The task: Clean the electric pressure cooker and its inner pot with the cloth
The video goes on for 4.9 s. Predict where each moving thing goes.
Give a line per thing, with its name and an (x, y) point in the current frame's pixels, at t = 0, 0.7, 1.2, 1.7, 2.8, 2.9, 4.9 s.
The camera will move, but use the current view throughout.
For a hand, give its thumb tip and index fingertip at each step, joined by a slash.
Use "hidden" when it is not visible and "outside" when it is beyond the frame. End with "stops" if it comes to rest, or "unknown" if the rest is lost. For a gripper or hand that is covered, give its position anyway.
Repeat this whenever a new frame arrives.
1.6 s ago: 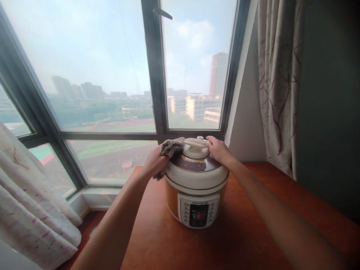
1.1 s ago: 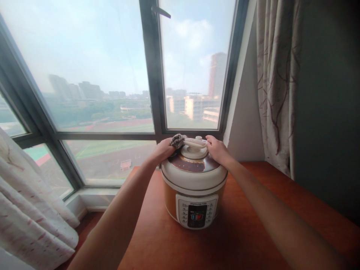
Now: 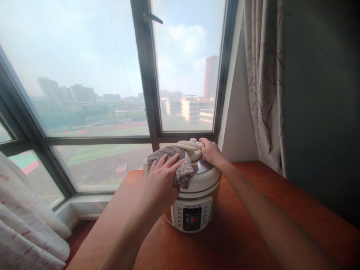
gray patterned cloth: (172, 164) (160, 154) (179, 137) hidden (200, 189) (199, 187) hidden
left hand: (172, 185)/(188, 160) (166, 153)/(169, 149) (182, 143)/(181, 144) unknown
right hand: (201, 145)/(198, 141) (201, 145)/(197, 142) (202, 145)/(197, 141) (203, 145)/(198, 141) (208, 142)/(205, 140) (211, 142)/(209, 140) unknown

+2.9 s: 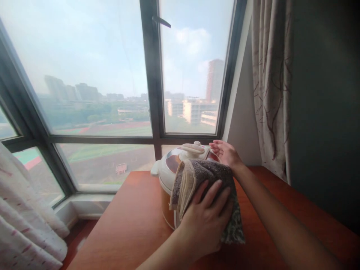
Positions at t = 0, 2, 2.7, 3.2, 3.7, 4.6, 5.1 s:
gray patterned cloth: (204, 191) hidden (199, 177) (192, 195) (213, 158) (199, 142) (197, 141)
left hand: (225, 230)/(233, 202) (167, 161)/(171, 157) (166, 162)/(171, 157) (166, 163)/(169, 158) (172, 161)/(174, 154) stops

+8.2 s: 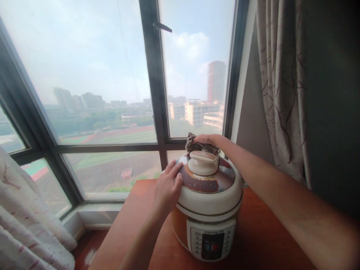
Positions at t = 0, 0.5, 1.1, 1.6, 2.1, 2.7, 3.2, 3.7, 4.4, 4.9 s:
gray patterned cloth: (198, 144) (202, 144) (206, 143) (227, 152) (236, 197) (240, 178) hidden hidden (204, 218) (239, 191)
left hand: (179, 173)/(183, 164) (165, 178)/(168, 174) (165, 176)/(171, 170) stops

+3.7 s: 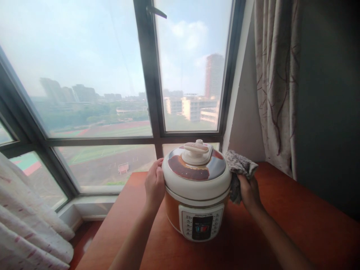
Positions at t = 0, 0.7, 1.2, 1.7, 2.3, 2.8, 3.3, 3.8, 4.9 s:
gray patterned cloth: hidden (194, 203) (228, 179) (217, 183) (199, 191) (171, 188) (175, 196) (180, 205) hidden
left hand: (159, 167)/(166, 161) (159, 167)/(166, 161) (160, 168)/(167, 161) (160, 168)/(166, 161) (147, 179)/(155, 172) unknown

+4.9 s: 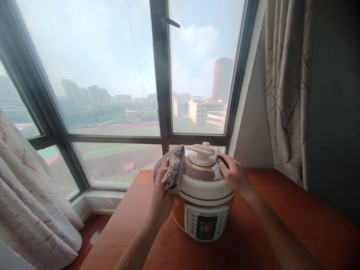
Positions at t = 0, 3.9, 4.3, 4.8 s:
gray patterned cloth: hidden (166, 195) (162, 190) (164, 184)
white and brown electric pressure cooker: (202, 193) (202, 193) (201, 188) (199, 182)

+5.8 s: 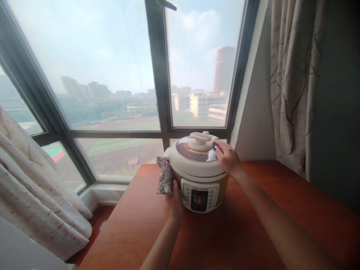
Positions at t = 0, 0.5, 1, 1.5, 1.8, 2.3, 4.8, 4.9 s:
gray patterned cloth: (165, 177) (178, 204) (177, 176) (211, 202) (201, 217) (200, 194) hidden (222, 230)
left hand: (173, 180)/(171, 175) (191, 207)/(179, 200) (192, 186)/(178, 171) (207, 220)/(221, 217) (191, 225)/(197, 227) (193, 203)/(203, 199) unknown

